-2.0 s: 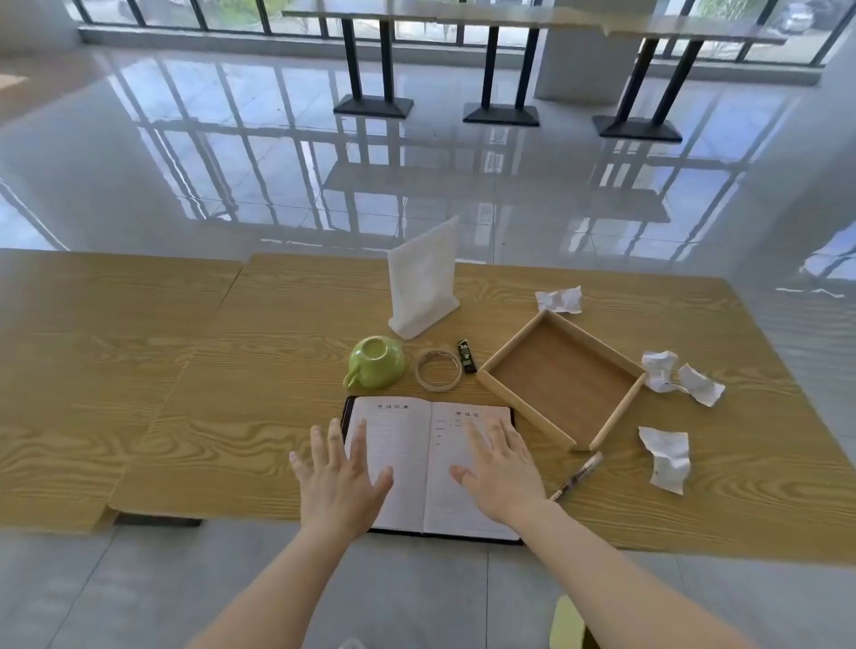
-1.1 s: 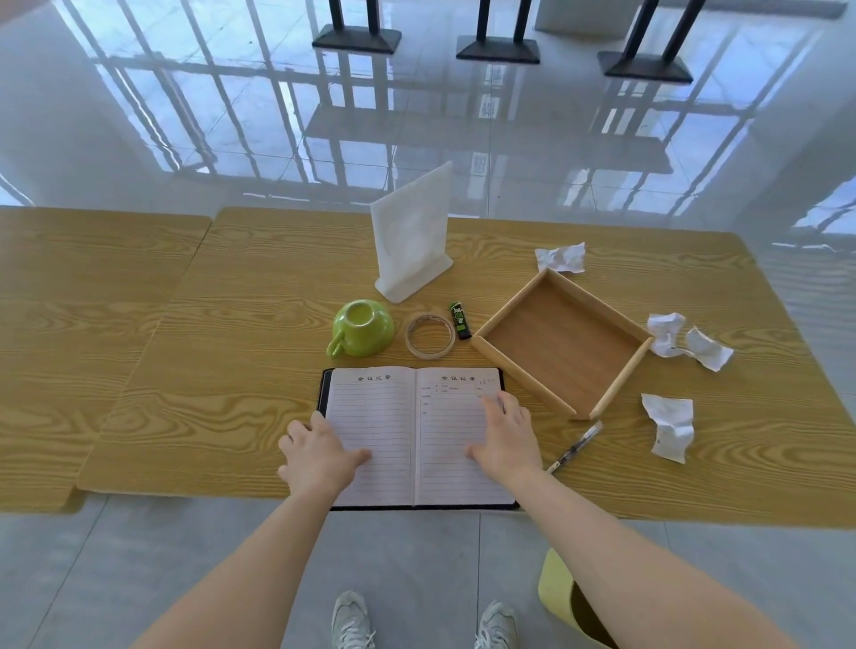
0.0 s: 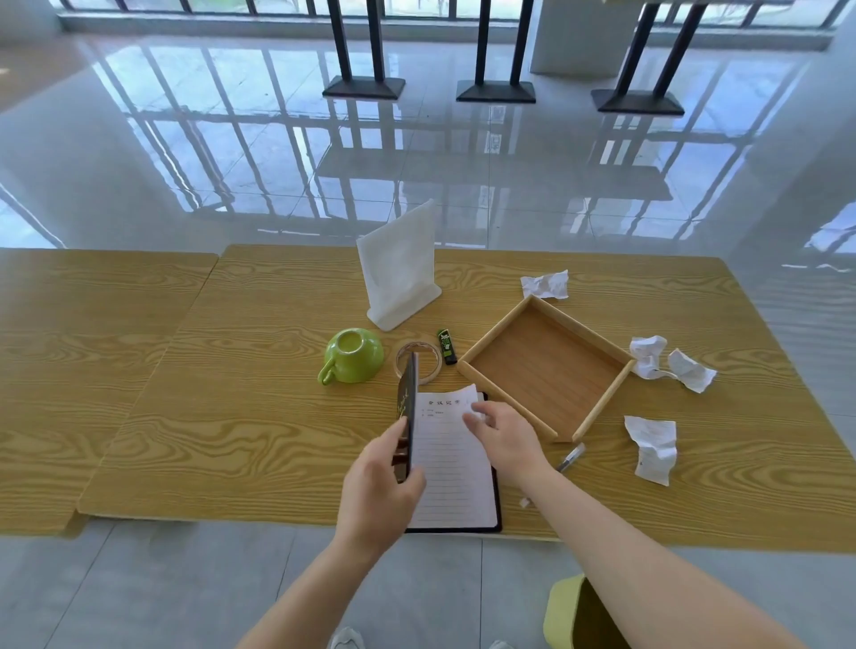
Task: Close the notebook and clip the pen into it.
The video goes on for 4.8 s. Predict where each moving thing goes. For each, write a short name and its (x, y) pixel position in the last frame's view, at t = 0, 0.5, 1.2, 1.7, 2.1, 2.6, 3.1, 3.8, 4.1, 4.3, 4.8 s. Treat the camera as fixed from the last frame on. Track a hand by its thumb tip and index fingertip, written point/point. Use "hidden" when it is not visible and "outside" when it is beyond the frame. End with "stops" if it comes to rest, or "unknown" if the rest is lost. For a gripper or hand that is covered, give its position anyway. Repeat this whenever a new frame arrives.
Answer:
black notebook: (441, 458) (446, 450) (450, 458) (449, 458) (435, 457) (421, 458) (434, 455) (394, 460) (385, 460) (386, 458) (414, 457)
pen: (564, 466) (564, 466) (564, 466) (563, 470) (580, 484) (554, 489) (512, 477) (398, 459) (376, 461) (373, 462) hidden
left hand: (420, 467)/(413, 415) (477, 478)/(469, 434) (496, 498)/(479, 458) (511, 469)/(463, 422) (477, 476)/(457, 425) (452, 473)/(446, 443) (403, 455)/(416, 434) (345, 440)/(357, 411) (331, 441)/(345, 417) (335, 440)/(334, 412) (400, 442)/(411, 430)
right hand: (465, 411)/(471, 400) (474, 414)/(461, 401) (520, 428)/(517, 428) (549, 450)/(572, 460) (568, 466)/(570, 476) (540, 470)/(542, 476) (505, 454)/(506, 458) (405, 437)/(405, 443) (397, 441)/(398, 428) (403, 448)/(392, 433) (481, 440)/(475, 427)

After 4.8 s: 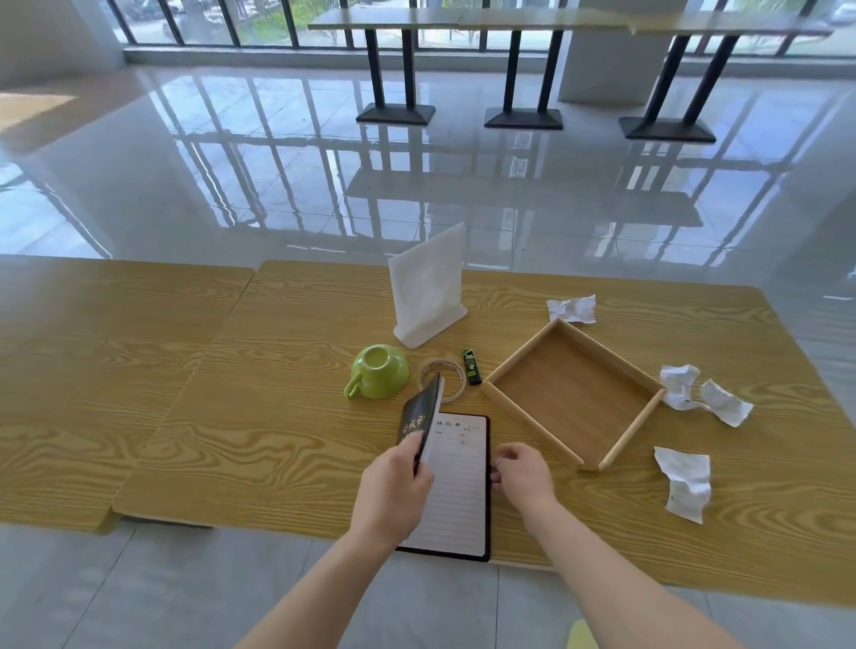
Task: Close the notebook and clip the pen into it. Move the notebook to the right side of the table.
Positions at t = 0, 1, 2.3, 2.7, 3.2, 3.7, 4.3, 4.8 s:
black notebook: (439, 475) (448, 480) (493, 484) (560, 476) (567, 405) (650, 387) outside (852, 438)
left hand: (424, 460)/(435, 448) (455, 501)/(449, 470) (476, 500)/(442, 446) (527, 490)/(491, 431) (544, 427)/(524, 368) (623, 411)/(613, 353) (803, 463)/(781, 397) (814, 490)/(801, 435)
right hand: (504, 463)/(498, 449) (479, 473)/(490, 458) (515, 483)/(521, 463) (570, 472)/(577, 448) (588, 424)/(604, 406) (671, 421)/(686, 408) outside outside

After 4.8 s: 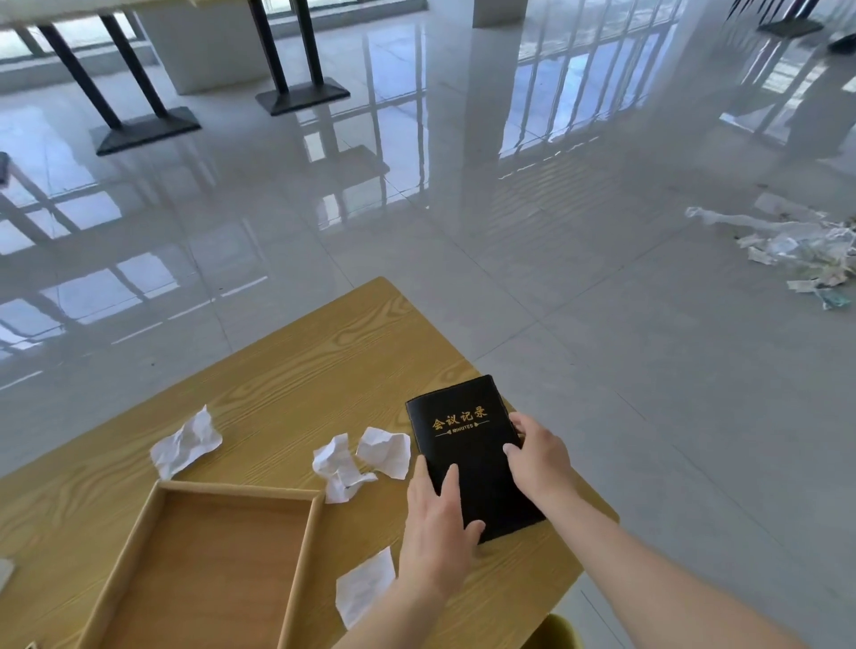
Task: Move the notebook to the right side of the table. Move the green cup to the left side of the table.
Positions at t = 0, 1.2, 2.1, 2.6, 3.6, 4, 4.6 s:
black notebook: (472, 458) (428, 400) (412, 377) (413, 373) (431, 350) stops
left hand: (481, 514)/(451, 457) (446, 455)/(437, 406) (437, 419)/(423, 374) (425, 409)/(405, 374) (156, 577)/(104, 528) outside outside
right hand: (508, 445)/(512, 413) (464, 413)/(448, 389) (448, 378)/(432, 360) (438, 381)/(427, 357) (191, 527)/(173, 479) outside outside

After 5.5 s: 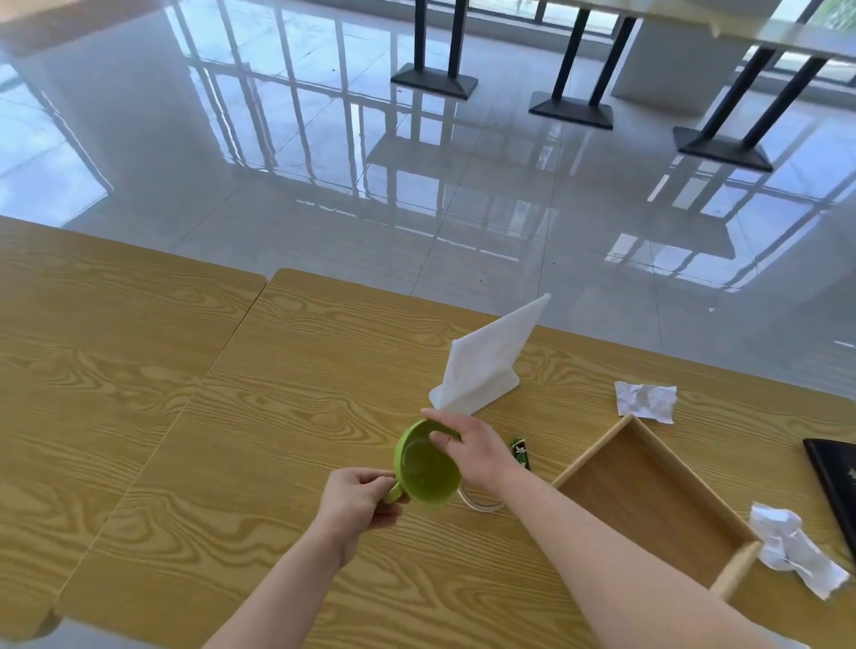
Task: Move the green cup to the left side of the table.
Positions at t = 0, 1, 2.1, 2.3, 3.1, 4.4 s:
green cup: (428, 462) (404, 471) (172, 476) (172, 477) (153, 480) (147, 473)
left hand: (391, 482)/(401, 484) (374, 514)/(374, 509) (130, 535)/(134, 541) (132, 533)/(137, 537) (114, 537)/(117, 534) (255, 510)/(247, 475)
right hand: (433, 432)/(421, 409) (440, 474)/(446, 461) (217, 520)/(238, 446) (219, 527)/(246, 453) (218, 527)/(246, 456) (330, 490)/(342, 451)

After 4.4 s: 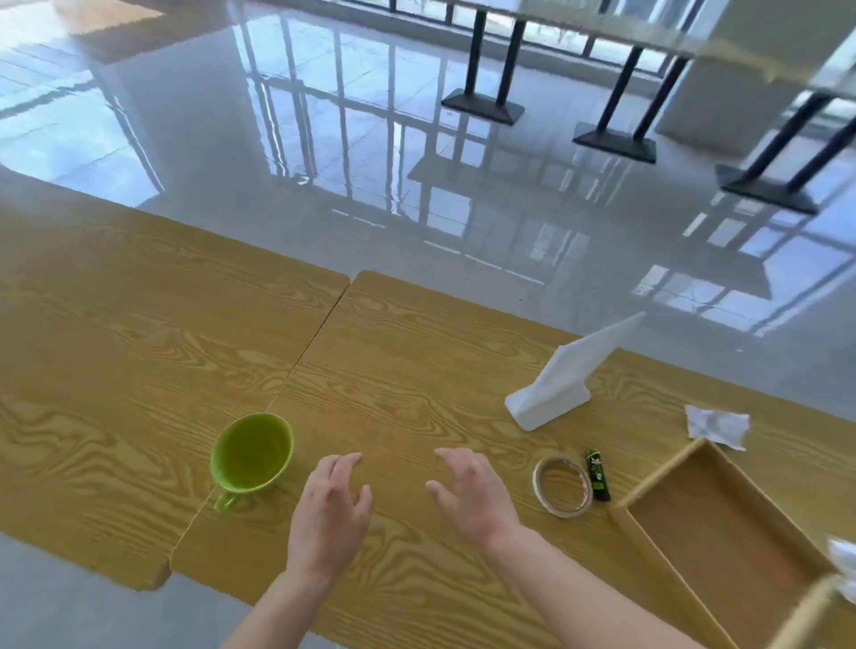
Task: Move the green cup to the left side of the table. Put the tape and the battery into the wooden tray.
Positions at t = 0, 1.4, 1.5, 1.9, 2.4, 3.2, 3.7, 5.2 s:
white sign stand: (564, 375) (555, 382) (557, 382) (557, 388) (517, 381) (408, 337) (392, 305) (366, 276)
wooden tray: (729, 549) (729, 549) (729, 549) (720, 550) (650, 498) (537, 420) (515, 393) (503, 400)
roll of tape: (562, 486) (562, 486) (562, 486) (562, 486) (562, 486) (448, 368) (431, 341) (419, 326)
black and green battery: (598, 475) (598, 475) (598, 475) (598, 475) (580, 418) (478, 362) (459, 337) (447, 321)
left hand: (367, 487)/(358, 454) (555, 400)/(556, 407) (563, 396)/(572, 380) (558, 397)/(568, 370) (518, 397)/(535, 377) (398, 347)/(406, 327) (378, 312)/(390, 295) (344, 265)/(340, 247)
right hand: (431, 478)/(438, 443) (622, 436)/(619, 415) (663, 445)/(667, 436) (648, 477)/(654, 481) (581, 467)/(584, 470) (473, 408)/(473, 406) (449, 376)/(451, 371) (368, 211)/(368, 208)

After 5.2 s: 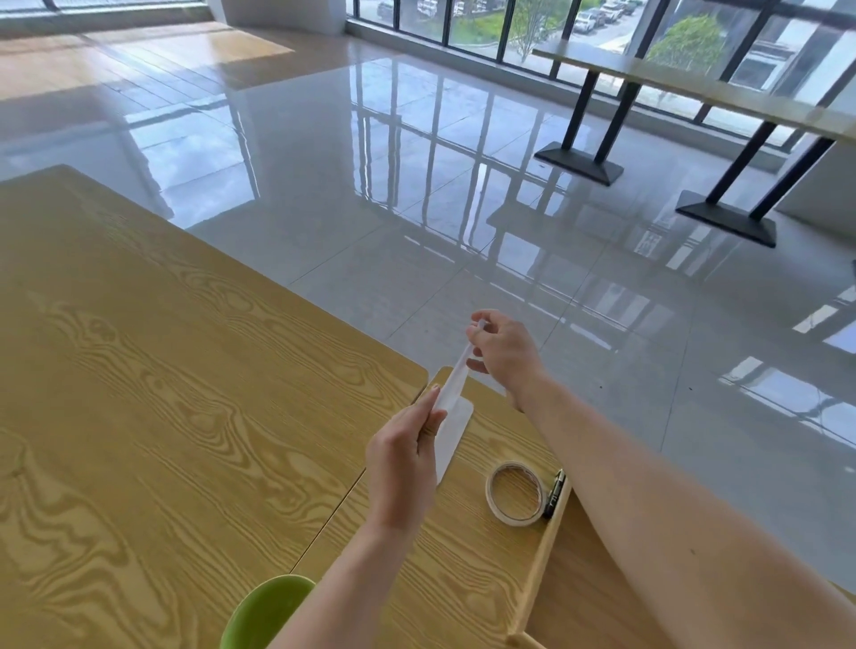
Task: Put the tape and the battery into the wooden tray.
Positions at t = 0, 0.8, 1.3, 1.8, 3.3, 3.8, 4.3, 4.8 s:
roll of tape: (515, 494) (515, 494) (515, 494) (524, 494) (546, 521) (588, 547) (616, 569) (621, 572)
black and green battery: (554, 494) (554, 494) (554, 494) hidden (576, 535) (570, 529) stops
left hand: (437, 411)/(435, 383) (433, 400)/(430, 374) (438, 462)/(436, 430) (522, 524)/(522, 443) (558, 554)/(533, 469) (602, 576)/(581, 488) (573, 559)/(575, 529) (569, 553)/(573, 521)
right hand: (472, 326)/(471, 317) (469, 320)/(468, 309) (527, 421)/(530, 407) (541, 506)/(555, 470) (566, 560)/(583, 501) (621, 534)/(612, 530) (643, 570)/(644, 549) (603, 596)/(651, 546)

